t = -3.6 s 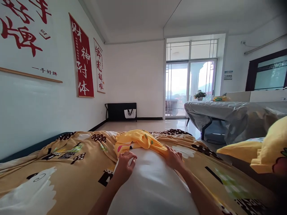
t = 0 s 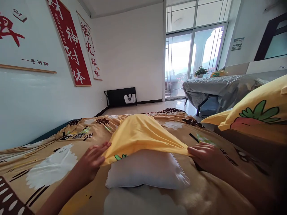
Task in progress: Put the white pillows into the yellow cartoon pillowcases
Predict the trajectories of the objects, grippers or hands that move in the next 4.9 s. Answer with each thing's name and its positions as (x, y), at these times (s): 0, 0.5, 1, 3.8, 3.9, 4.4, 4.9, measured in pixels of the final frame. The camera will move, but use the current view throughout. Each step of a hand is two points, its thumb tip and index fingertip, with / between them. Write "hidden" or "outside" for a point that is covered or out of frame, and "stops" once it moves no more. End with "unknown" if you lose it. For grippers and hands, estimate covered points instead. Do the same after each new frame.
white pillow: (146, 171) (146, 171) (146, 171) (139, 127) (138, 129) (139, 132) (141, 131)
yellow cartoon pillowcase: (141, 137) (141, 140) (139, 124) (136, 116) stops
left hand: (97, 163)/(107, 164) (110, 174)/(116, 171) (113, 114)/(113, 117) (129, 132)/(132, 133) (131, 130)/(133, 132) (133, 127)/(134, 129) (133, 126)/(134, 128)
right hand: (187, 154)/(190, 161) (191, 168)/(192, 175) (165, 114)/(167, 116) (151, 127)/(151, 128) (147, 127)/(147, 129) (147, 125)/(150, 131) (150, 123)/(152, 130)

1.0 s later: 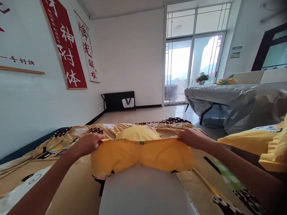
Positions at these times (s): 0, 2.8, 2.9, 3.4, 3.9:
white pillow: (146, 190) (142, 159) (140, 162) (141, 168) (145, 166)
yellow cartoon pillowcase: (141, 150) (137, 137) stops
left hand: (104, 135)/(104, 139) (127, 167)/(131, 168) (129, 161)/(133, 164) (132, 154)/(134, 156) (132, 152)/(133, 153)
right hand: (176, 134)/(178, 136) (159, 157)/(158, 155) (152, 157)/(152, 156) (152, 150)/(155, 159) (156, 149)/(159, 159)

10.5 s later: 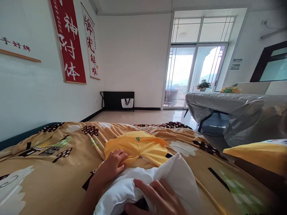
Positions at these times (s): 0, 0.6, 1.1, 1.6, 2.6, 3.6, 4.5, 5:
white pillow: (150, 186) (146, 189) (142, 191) (139, 193) (145, 185) (158, 177) (161, 205) (172, 190)
yellow cartoon pillowcase: (136, 149) (135, 150) (133, 153) (132, 152) (126, 144) (129, 141) (131, 147) (128, 144)
left hand: (124, 164)/(130, 158) (117, 151)/(119, 151) (130, 165)/(129, 161) (117, 161)/(125, 159) (121, 155)/(120, 158) (125, 157)/(129, 147) (129, 158)/(129, 155) (124, 155)/(127, 151)
right hand: (140, 206)/(129, 193) (146, 192)/(129, 181) unknown

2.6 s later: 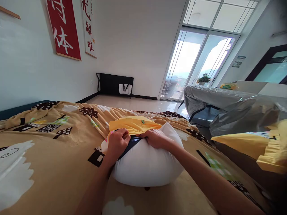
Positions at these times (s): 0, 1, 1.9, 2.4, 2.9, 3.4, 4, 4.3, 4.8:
white pillow: (149, 160) (158, 154) (171, 174) (176, 164) (182, 159) (183, 159) (189, 163) (188, 157) (199, 177)
yellow cartoon pillowcase: (132, 126) (134, 124) (137, 129) (135, 126) (141, 129) (149, 123) (146, 128) (144, 128) (149, 134)
left hand: (128, 135)/(127, 138) (130, 137)/(134, 129) (135, 138)/(135, 136) (132, 135)/(134, 132) (145, 144)/(148, 139) (141, 141)/(143, 132) (138, 146)/(140, 152) (142, 148)/(143, 156) (147, 154)/(153, 155)
right hand: (147, 139)/(138, 137) (170, 133)/(161, 128) (160, 177)/(155, 163) (139, 169)/(136, 147) (151, 147)/(154, 138) (166, 142)/(170, 132) (150, 155)/(158, 141) (151, 141)/(156, 132) (159, 171)/(158, 157)

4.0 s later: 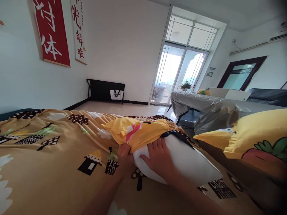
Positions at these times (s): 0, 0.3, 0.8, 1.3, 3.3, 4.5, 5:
white pillow: (173, 158) (172, 154) (180, 169) (178, 178) (167, 185) (109, 187) (114, 187)
yellow cartoon pillowcase: (137, 131) (134, 131) (139, 136) (134, 140) (129, 145) (108, 127) (92, 136)
left hand: (130, 149)/(132, 154) (133, 149)/(134, 157) (138, 154)/(143, 155) (150, 165)/(153, 163) (142, 162)/(139, 154) (87, 134)/(81, 126) (65, 117)/(59, 120)
right hand: (141, 155)/(147, 142) (142, 143)/(145, 134) (148, 170)/(147, 156) (167, 173)/(169, 159) unknown

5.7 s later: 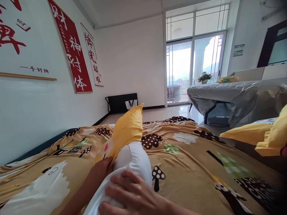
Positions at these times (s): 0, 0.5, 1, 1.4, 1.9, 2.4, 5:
white pillow: (128, 173) (122, 188) (121, 183) (128, 188) (125, 191) (122, 188) hidden
yellow cartoon pillowcase: (126, 131) (129, 130) (125, 130) (126, 137) (119, 141) (115, 143) (146, 116)
left hand: (113, 164)/(112, 168) (111, 156)/(110, 159) (105, 169)/(105, 169) (112, 171)/(115, 168) (112, 178)/(116, 174) (105, 201)/(99, 191) (150, 122)/(152, 123)
right hand: outside/(103, 206) (114, 176)/(122, 170) (113, 160)/(114, 163) (146, 160)/(147, 147) (129, 169)/(123, 158) (123, 150)/(124, 147) unknown

